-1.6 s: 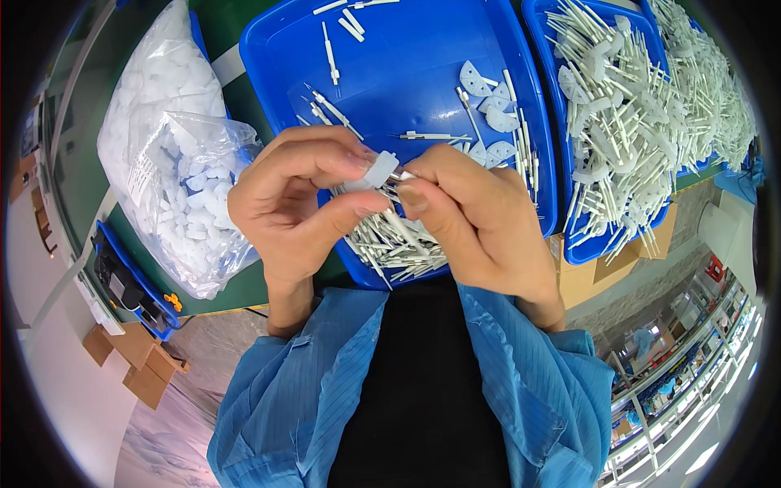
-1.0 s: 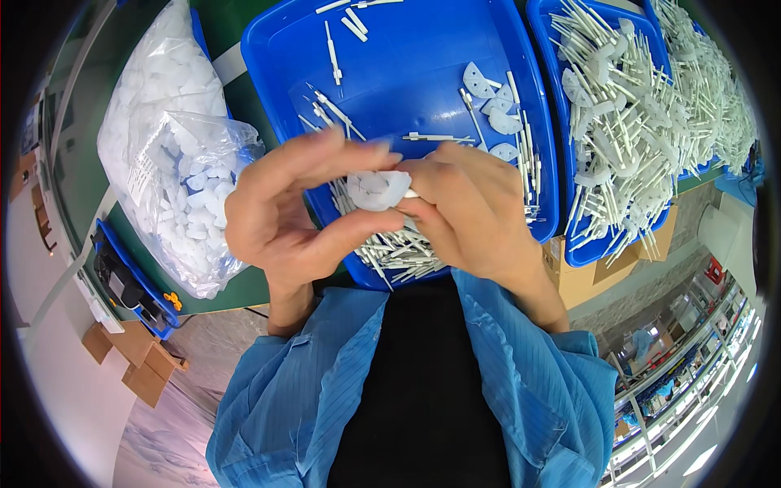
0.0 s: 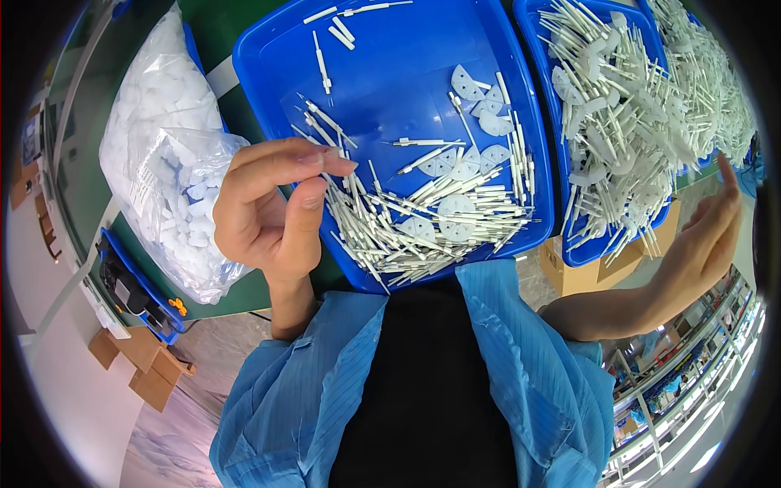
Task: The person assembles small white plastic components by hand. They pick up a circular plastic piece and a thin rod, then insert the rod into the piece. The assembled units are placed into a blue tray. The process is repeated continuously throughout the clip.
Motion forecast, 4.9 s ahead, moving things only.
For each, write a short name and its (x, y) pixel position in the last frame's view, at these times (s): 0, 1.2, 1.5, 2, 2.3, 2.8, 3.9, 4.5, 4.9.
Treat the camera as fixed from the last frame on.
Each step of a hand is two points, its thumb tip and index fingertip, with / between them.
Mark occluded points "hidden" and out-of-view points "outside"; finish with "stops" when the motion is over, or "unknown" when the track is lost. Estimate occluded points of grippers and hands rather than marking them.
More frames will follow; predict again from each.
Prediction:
white semicircular plastic piece: (465, 84) (442, 86) (310, 136) (353, 138) (360, 138) (360, 142) (380, 210) (390, 180) (333, 157)
thin white rod: (422, 160) (422, 160) (396, 193) (423, 144) (392, 161) (394, 170) hidden hidden (358, 200)
left hand: (322, 173)/(310, 159) (421, 100)/(435, 77) (306, 147)/(274, 106) (350, 156)/(331, 116) (354, 158)/(338, 127) (361, 166)/(338, 147) (403, 229)/(368, 177) (399, 208)/(396, 214) (333, 201)/(299, 149)
right hand: (731, 196)/(720, 160) (464, 221)/(450, 196) (426, 222)/(415, 205) (422, 165)/(423, 132) (402, 173)/(396, 162) (392, 186)/(400, 183) (400, 218)/(395, 193) (408, 177)/(413, 173) (422, 129)/(422, 117)

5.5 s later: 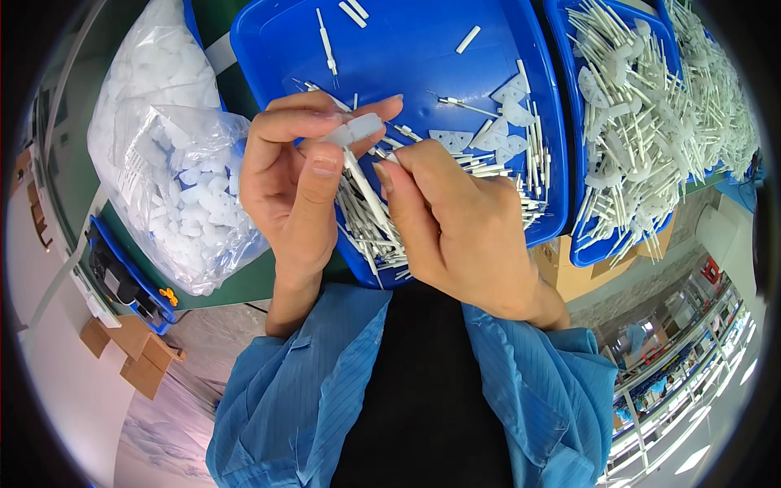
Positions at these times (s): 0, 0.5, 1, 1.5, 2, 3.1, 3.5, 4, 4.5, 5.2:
white semicircular plastic piece: (354, 131) (361, 135) (379, 140) (385, 154) (401, 185) (375, 168) (326, 112) (354, 125) (364, 161) (406, 203)
thin white rod: (366, 192) (365, 195) (385, 199) hidden hidden (406, 200) (337, 188) (358, 198) hidden hidden
thin white rod: (389, 156) (397, 169) (399, 163) (409, 160) (407, 202) (363, 178) (348, 170) (373, 184) hidden hidden
thin white rod: hidden hidden hidden hidden hidden hidden (423, 122) (393, 147) (389, 165) hidden
left hand: (320, 150)/(326, 117) (334, 156)/(333, 123) (358, 163)/(354, 135) (388, 176)/(363, 142) (397, 227)/(364, 174) (380, 203)/(340, 172) (297, 138)/(294, 106) (326, 151)/(318, 118) (369, 189)/(340, 148) (419, 230)/(392, 178)
right hand: (392, 184)/(395, 174) (401, 196)/(402, 189) (406, 187)/(409, 187) (416, 182)/(413, 172) (374, 218)/(407, 195) (428, 142)/(437, 141) (415, 144)/(425, 126) (402, 170)/(405, 164) (391, 193)/(392, 184) (402, 213)/(409, 181)

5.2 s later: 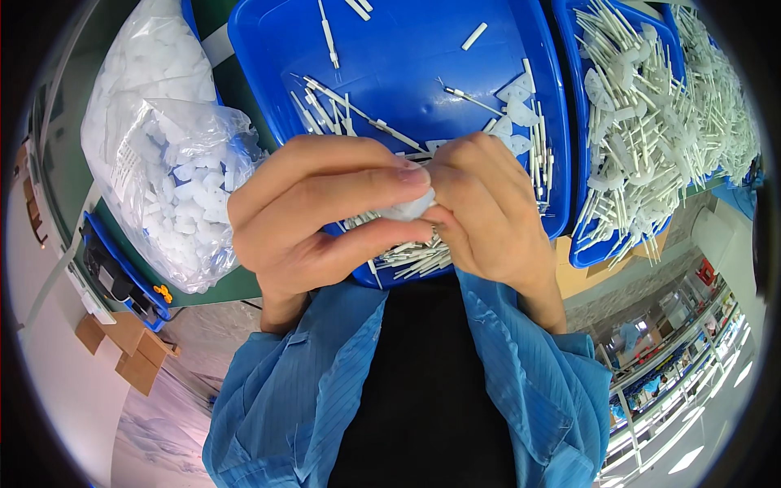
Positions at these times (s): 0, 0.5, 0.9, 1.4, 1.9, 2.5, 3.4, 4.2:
white semicircular plastic piece: (410, 204) (417, 185) (665, 225) (613, 127) (519, 32) (562, 57) hidden hidden
white semicircular plastic piece: (412, 186) (412, 186) (412, 186) (397, 185) (348, 186) (325, 219) (385, 173) (370, 133)
thin white rod: (395, 134) (395, 134) (395, 134) (395, 134) (592, 95) (668, 121) (452, 176) (400, 159)
left hand: (422, 231)/(397, 178) (411, 207)/(394, 200) (423, 274)/(390, 220) (400, 192)/(393, 170) (396, 163)/(390, 138) (263, 137)/(386, 175) (363, 196)/(346, 93) (359, 163)/(342, 125)
right hand: (404, 213)/(412, 180) (416, 200)/(417, 168) (716, 234)/(670, 191) (437, 130)/(443, 105) (527, 101)/(549, 70) (644, 110)/(641, 95) (404, 193)/(404, 157) (403, 179)/(403, 165)

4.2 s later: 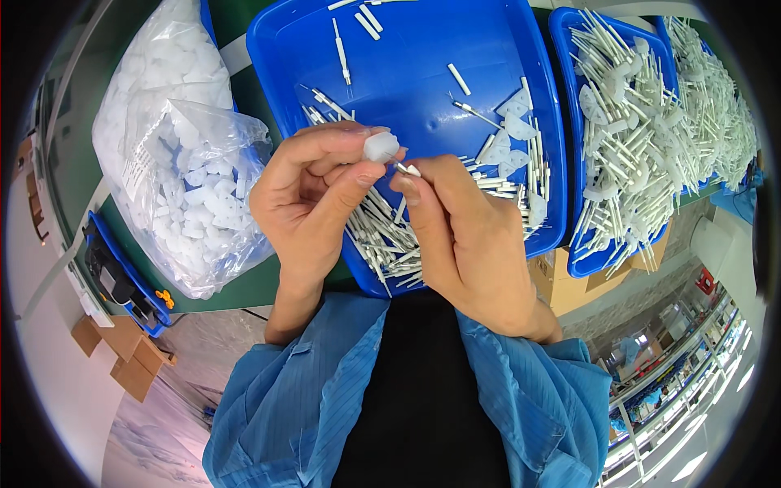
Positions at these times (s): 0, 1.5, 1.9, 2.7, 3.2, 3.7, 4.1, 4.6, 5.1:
white semicircular plastic piece: (381, 146) (396, 229) (395, 197) (387, 194) (393, 222) (391, 177) (395, 216) (319, 189) (351, 152)
thin white rod: (409, 171) (408, 245) (411, 212) hidden hidden hidden hidden (341, 238) (359, 219)
thin white rod: hidden hidden hidden hidden hidden hidden hidden (402, 170) (394, 185)
left hand: (370, 174)/(356, 138) (382, 221)/(363, 209) (409, 224)/(371, 178) (410, 220)/(375, 211) (408, 234)/(348, 205) (411, 223)/(344, 188) (403, 245)/(336, 205) (291, 229)/(285, 176) (317, 177)/(332, 133)
right hand: (411, 190)/(411, 177) (382, 244)/(400, 229) (407, 221)/(403, 199) (402, 202)/(403, 212) (390, 225)/(404, 232) (412, 229)/(412, 200) (419, 297)/(429, 250) (424, 184)/(422, 171) (395, 197)/(409, 171)

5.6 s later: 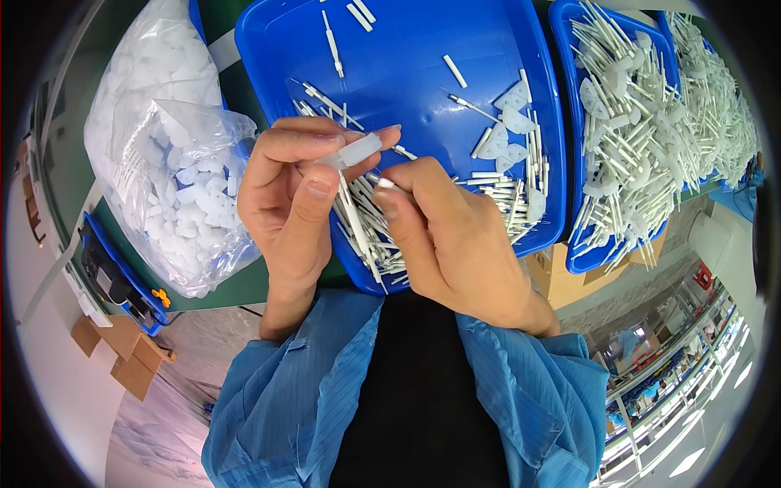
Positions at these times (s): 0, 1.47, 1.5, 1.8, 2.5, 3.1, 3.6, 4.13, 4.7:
white semicircular plastic piece: (351, 152) (384, 161) (384, 163) (374, 189) (394, 211) (338, 165) (343, 132) (378, 162) (381, 194)
thin white rod: (354, 220) (379, 226) (384, 223) (380, 247) (366, 240) (352, 233) (342, 206) hidden hidden
thin white rod: (384, 183) (400, 182) (404, 180) (399, 197) (417, 224) (367, 229) (354, 204) hidden hidden
thin white rod: (404, 152) (404, 152) (404, 152) (404, 152) (404, 152) (404, 152) (396, 166) (406, 169) (399, 204)
left hand: (324, 172)/(333, 140) (361, 184)/(348, 149) (367, 189)/(350, 150) (376, 221)/(347, 171) (410, 247)/(382, 183) (324, 199)/(308, 150) (311, 158)/(316, 122) (364, 197)/(349, 156) (388, 220)/(357, 182)
right hand: (380, 205)/(393, 191) (404, 200)/(405, 193) (404, 200)/(405, 192) (386, 220)/(389, 195) (394, 230)/(400, 192) (420, 155)/(431, 150) (408, 176)/(407, 165) (405, 187)/(405, 179) (392, 219)/(397, 196)

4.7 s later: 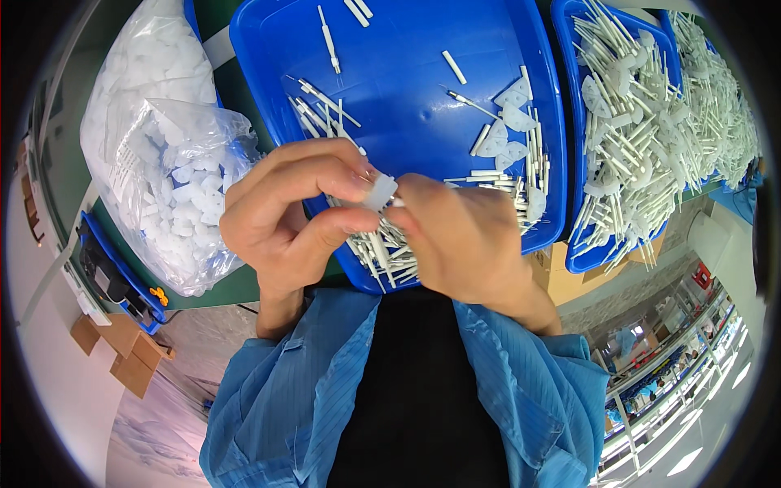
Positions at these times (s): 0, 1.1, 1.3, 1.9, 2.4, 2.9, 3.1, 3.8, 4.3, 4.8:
white semicircular plastic piece: (379, 192) (649, 194) (746, 216) hidden hidden hidden hidden hidden hidden hidden
white semicircular plastic piece: hidden (469, 193) (469, 193) (469, 193) (439, 200) (422, 173) (390, 150) (426, 195) (363, 149) (365, 142)
thin white rod: hidden hidden hidden (484, 185) (554, 130) (489, 276) (449, 342) (461, 165) (419, 180) (391, 178)
left hand: (387, 219)/(355, 179) (396, 270)/(326, 205) (396, 280)/(349, 204) (412, 239)/(388, 195) (425, 206)/(431, 184) (412, 192)/(412, 149) (387, 168)/(383, 128) (417, 219)/(415, 170) (367, 157)/(366, 93) (349, 157)/(342, 121)
right hand: (391, 217)/(396, 194) (675, 234)/(659, 164) (739, 235)/(742, 209) (485, 198)/(498, 187) (543, 148)/(543, 107) (431, 221)/(422, 191) (414, 280)/(409, 256) (448, 185)/(425, 184) (407, 205)/(404, 166) (397, 193)/(394, 191)

